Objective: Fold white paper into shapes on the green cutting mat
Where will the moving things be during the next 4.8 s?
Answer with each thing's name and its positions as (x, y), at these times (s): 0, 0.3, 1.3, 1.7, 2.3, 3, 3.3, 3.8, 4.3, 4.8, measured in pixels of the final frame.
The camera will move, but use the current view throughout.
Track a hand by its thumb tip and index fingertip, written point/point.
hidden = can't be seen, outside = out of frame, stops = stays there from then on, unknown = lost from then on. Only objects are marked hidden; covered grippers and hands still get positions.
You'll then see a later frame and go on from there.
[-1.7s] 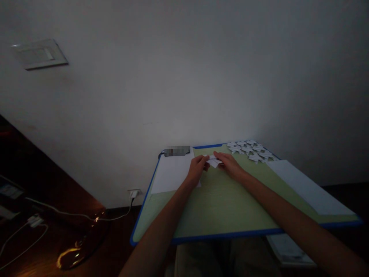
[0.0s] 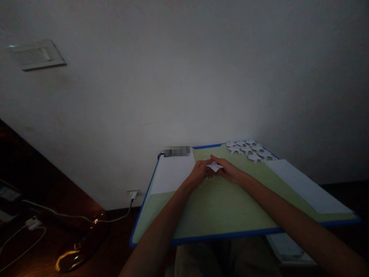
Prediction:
left hand: (215, 159)/(207, 169) (215, 158)/(208, 170) (209, 153)/(208, 170) (210, 154)/(213, 170) (211, 154)/(209, 170) (212, 154)/(211, 170) (213, 156)/(209, 169) (211, 155)/(209, 168) (210, 154)/(208, 167) (205, 156)/(205, 161)

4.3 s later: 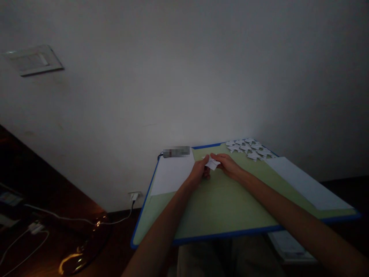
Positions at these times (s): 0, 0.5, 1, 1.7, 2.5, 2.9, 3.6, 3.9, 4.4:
white folded paper frog: (212, 163) (209, 162) (208, 157) (208, 161) (208, 167) (209, 167) (205, 165) (203, 164) (201, 165)
left hand: (209, 154)/(208, 167) (205, 157)/(205, 162) (207, 160)/(206, 159) (203, 162)/(207, 159) (196, 164)/(202, 161) (193, 162)/(198, 160) (194, 162)/(199, 160) (194, 162)/(199, 161) (188, 158)/(191, 155)
right hand: (211, 155)/(211, 162) (210, 155)/(215, 164) (210, 157)/(211, 162) (210, 163)/(207, 159) (217, 166)/(210, 166) (218, 168)/(211, 168) unknown

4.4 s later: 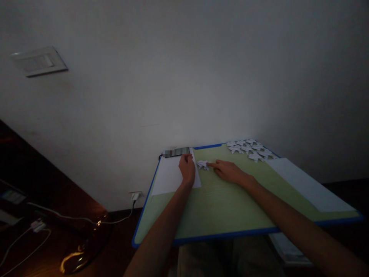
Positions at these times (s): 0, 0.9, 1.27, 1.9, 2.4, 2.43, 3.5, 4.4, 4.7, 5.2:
white folded paper frog: (202, 165) (200, 164) (198, 164) (200, 164) (193, 162) (193, 162) (222, 173) (210, 162) (203, 162) (202, 164)
left hand: (189, 157)/(192, 155) (184, 158)/(186, 157) (183, 158)/(185, 157) (182, 158)/(184, 157) (183, 159)/(183, 155) (185, 159)/(184, 155) (204, 163)/(206, 158) (198, 160)/(200, 157) (188, 158)/(189, 155) (187, 159)/(188, 156)
right hand: (215, 169)/(207, 164) (214, 169)/(207, 165) (213, 168)/(204, 160) (209, 170)/(203, 164) (210, 171)/(204, 165) (210, 171)/(204, 166) (232, 177)/(226, 169) (227, 184)/(225, 176) (227, 183)/(224, 174) (201, 166)/(200, 159)

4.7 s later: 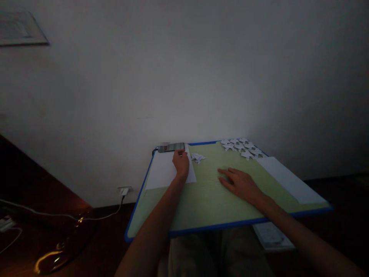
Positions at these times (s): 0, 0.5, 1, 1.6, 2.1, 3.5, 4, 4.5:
white folded paper frog: (198, 158) (197, 160) (224, 168) (223, 168) (196, 157) (190, 156) (189, 160) (189, 160)
left hand: (184, 154)/(185, 151) (182, 155)/(183, 152) (184, 155)/(184, 152) (187, 155)/(188, 153) (186, 155)/(187, 153) (149, 145)/(149, 143) (151, 154)/(154, 158) (148, 155)/(152, 159)
right hand: (221, 178)/(218, 170) (196, 162)/(196, 156) (229, 175)/(229, 163) (229, 178)/(227, 169) (229, 180)/(227, 172) (204, 165)/(201, 157) (198, 165)/(194, 156) (195, 167)/(193, 158)

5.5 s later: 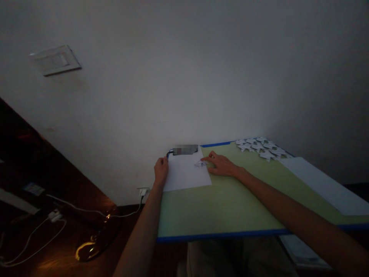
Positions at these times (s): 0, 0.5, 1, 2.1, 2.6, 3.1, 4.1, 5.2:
white folded paper frog: (200, 163) (199, 162) (200, 162) (233, 173) (236, 172) (239, 175) (228, 154) (228, 154)
right hand: (209, 169)/(201, 159) (210, 168)/(204, 159) (210, 167)/(203, 160) (236, 180)/(232, 169) (246, 178)/(236, 170) (245, 187)/(241, 176) (239, 191)/(241, 179) (224, 167)/(229, 160)

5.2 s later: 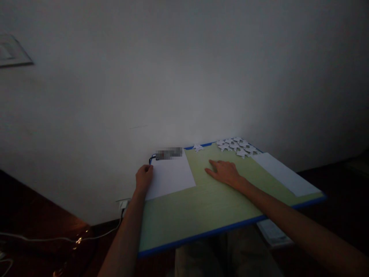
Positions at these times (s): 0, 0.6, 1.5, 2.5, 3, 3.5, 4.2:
white folded paper frog: (198, 147) (196, 147) (226, 155) (232, 153) stops
left hand: (152, 167)/(153, 167) (151, 167)/(152, 168) (197, 160)/(200, 156) (225, 160)/(230, 154) (226, 159)/(229, 153) (218, 154)/(223, 151) (176, 165)/(179, 164)
right hand: (206, 169)/(210, 162) (194, 151)/(196, 146) (222, 169)/(219, 165) (217, 174)/(216, 176) (215, 176)/(214, 177) (220, 170)/(216, 169) (192, 166)/(189, 162)

